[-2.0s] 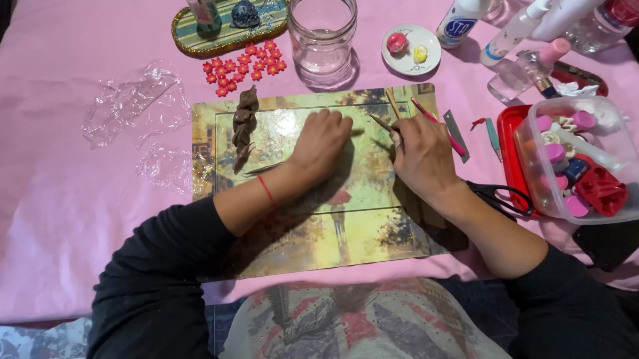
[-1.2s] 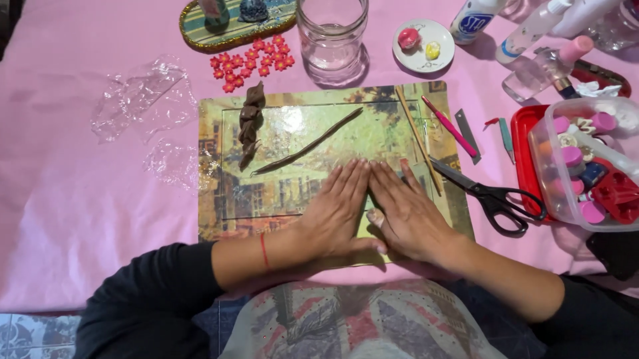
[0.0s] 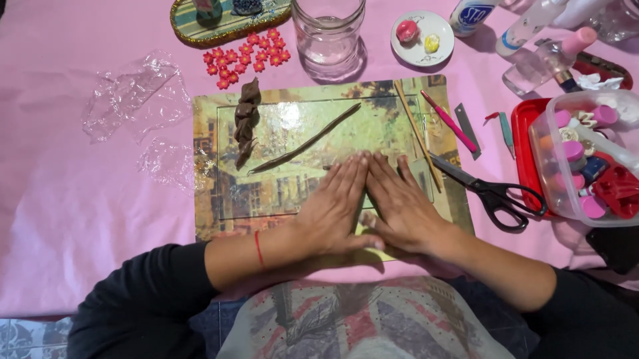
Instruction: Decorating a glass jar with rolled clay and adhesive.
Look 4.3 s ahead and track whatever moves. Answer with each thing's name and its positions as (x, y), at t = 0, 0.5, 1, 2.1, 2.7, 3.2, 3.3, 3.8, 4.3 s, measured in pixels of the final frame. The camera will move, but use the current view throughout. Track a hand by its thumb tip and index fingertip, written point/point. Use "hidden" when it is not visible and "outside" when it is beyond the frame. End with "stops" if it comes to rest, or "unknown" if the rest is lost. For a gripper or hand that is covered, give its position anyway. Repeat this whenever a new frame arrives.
thin brown clay rope: (365, 166) (365, 162) (367, 160) (378, 147) (368, 152) (336, 165) (334, 167) (334, 151) (335, 159)
left hand: (384, 250)/(365, 159) (381, 243)/(360, 163) (373, 238)/(357, 157) (398, 220)/(376, 141) (371, 167)/(364, 147) (331, 205)/(337, 159) (341, 202)/(335, 158) (346, 188)/(328, 146) (343, 208)/(322, 158)
right hand: (357, 218)/(361, 165) (362, 219)/(370, 162) (373, 205)/(377, 155) (382, 189)/(380, 135) (374, 153)/(373, 140) (340, 191)/(335, 157) (331, 203)/(339, 162) (333, 201)/(340, 145) (345, 216)/(347, 158)

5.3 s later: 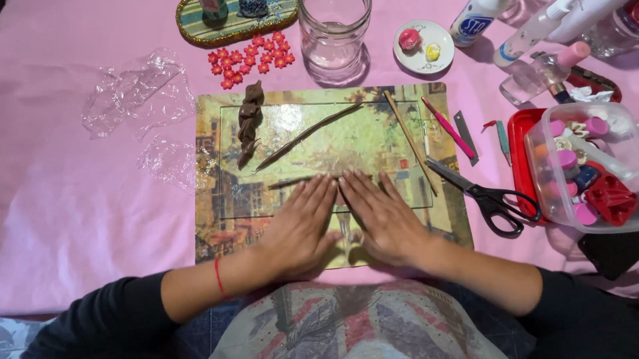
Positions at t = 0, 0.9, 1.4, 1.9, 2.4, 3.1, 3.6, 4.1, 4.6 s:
thin brown clay rope: (335, 177) (338, 167) (351, 173) (343, 171) (341, 175) (327, 171) stops
left hand: (344, 231)/(335, 182) (343, 223)/(330, 161) (363, 242)/(352, 177) (345, 225)/(333, 168) (344, 218)/(328, 170) (362, 171)/(359, 165) (363, 167)/(364, 162) (375, 165)/(366, 164) (378, 160)/(366, 162)
right hand: (346, 231)/(342, 181) (349, 208)/(346, 161) (363, 230)/(375, 174) (377, 204)/(378, 160) (370, 196)/(365, 159) (374, 166)/(382, 163) (382, 166)/(380, 160) (384, 154)/(379, 149) (380, 153)/(376, 148)

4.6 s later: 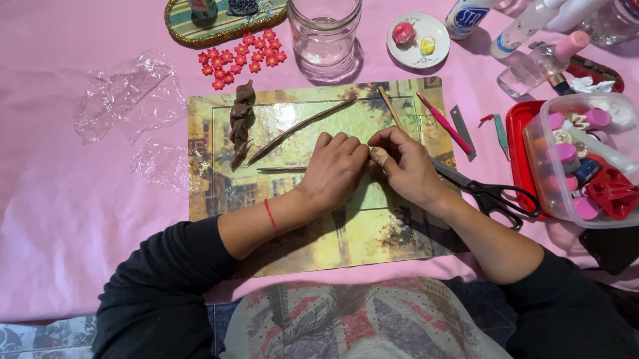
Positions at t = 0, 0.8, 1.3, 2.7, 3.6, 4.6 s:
clear glass jar: (324, 36) (324, 36) (324, 36) (324, 36) outside (336, 192)
left hand: (372, 155)/(360, 158) (373, 156)/(359, 161) (447, 329)/(444, 326) (258, 114)/(347, 94) (260, 77)/(288, 94) (284, 221)/(354, 167)
right hand: (373, 149)/(369, 144) (374, 148)/(368, 147) (398, 177)/(392, 166) (385, 90)/(407, 40) outside (373, 120)/(360, 125)

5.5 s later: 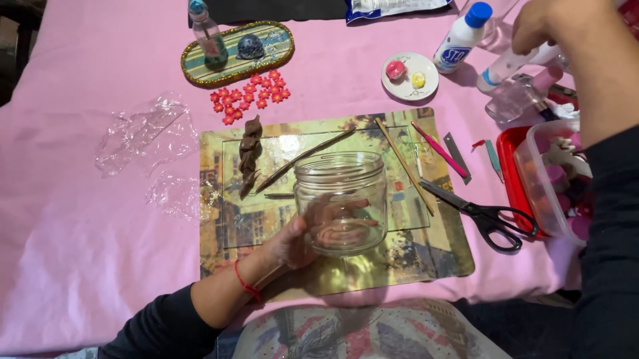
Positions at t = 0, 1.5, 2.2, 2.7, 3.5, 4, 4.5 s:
clear glass jar: (341, 203) (366, 221) (369, 228) (372, 229) (371, 212) stops
translucent glue bottle with white nozzle: (511, 63) (582, 154) (483, 96) (529, 148) (523, 131) (509, 162) (493, 171)
left hand: (302, 229)/(366, 202) (332, 235)/(368, 201) (335, 246)/(376, 213) (332, 241)/(372, 208) (330, 229)/(372, 205) (335, 232)/(371, 205) (340, 233)/(374, 212)
right hand: (532, 48)/(540, 46) outside/(500, 136) (548, 30)/(461, 57) outside/(489, 129) outside/(471, 149) (588, 171)/(464, 173) (599, 158)/(446, 182)

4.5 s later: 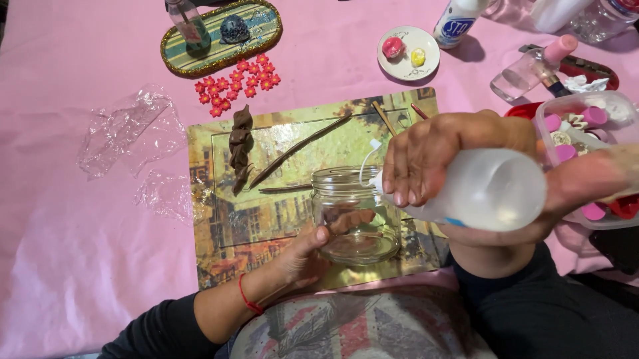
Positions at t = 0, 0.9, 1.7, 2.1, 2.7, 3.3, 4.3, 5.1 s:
translucent glue bottle with white nozzle: (467, 189) (470, 176) (420, 190) (446, 189) (405, 196) (439, 183) (536, 167) (497, 137)
left hand: (324, 236)/(362, 208) (323, 235)/(356, 205) (332, 242)/(360, 206) (329, 236)/(357, 201) (334, 236)/(358, 204) (329, 234)/(356, 201) (325, 251)/(356, 201) (330, 258)/(354, 183)
right hand: (576, 189)/(420, 196) (549, 183)/(422, 184) (471, 213)/(375, 193) (436, 228)/(405, 196) (513, 197)/(365, 198) (541, 186)/(395, 180) outside/(522, 173) (618, 80)/(495, 126)

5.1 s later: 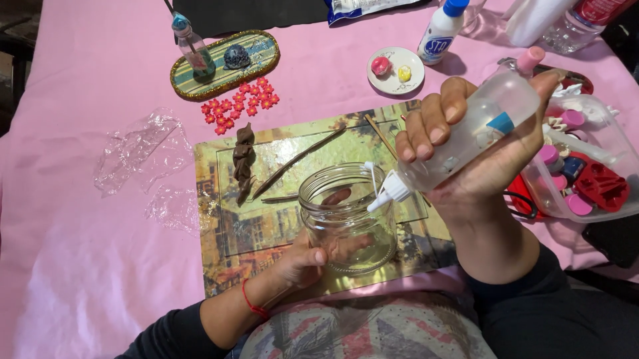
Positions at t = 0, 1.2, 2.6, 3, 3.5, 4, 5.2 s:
translucent glue bottle with white nozzle: (464, 135) (468, 155) (403, 213) (470, 194) (475, 191) (445, 201) (488, 186)
left hand: (329, 261)/(351, 191) (330, 255)/(351, 193) (333, 250)/(354, 212) (327, 251)/(350, 210) (322, 246)/(359, 204) (324, 246)/(352, 208) (305, 252)/(364, 210)
right hand: (559, 80)/(458, 123) (607, 114)/(449, 159) (500, 208)/(360, 217) (622, 193)/(423, 204) (623, 185)/(432, 204) (577, 187)/(400, 208) (637, 185)/(451, 194)

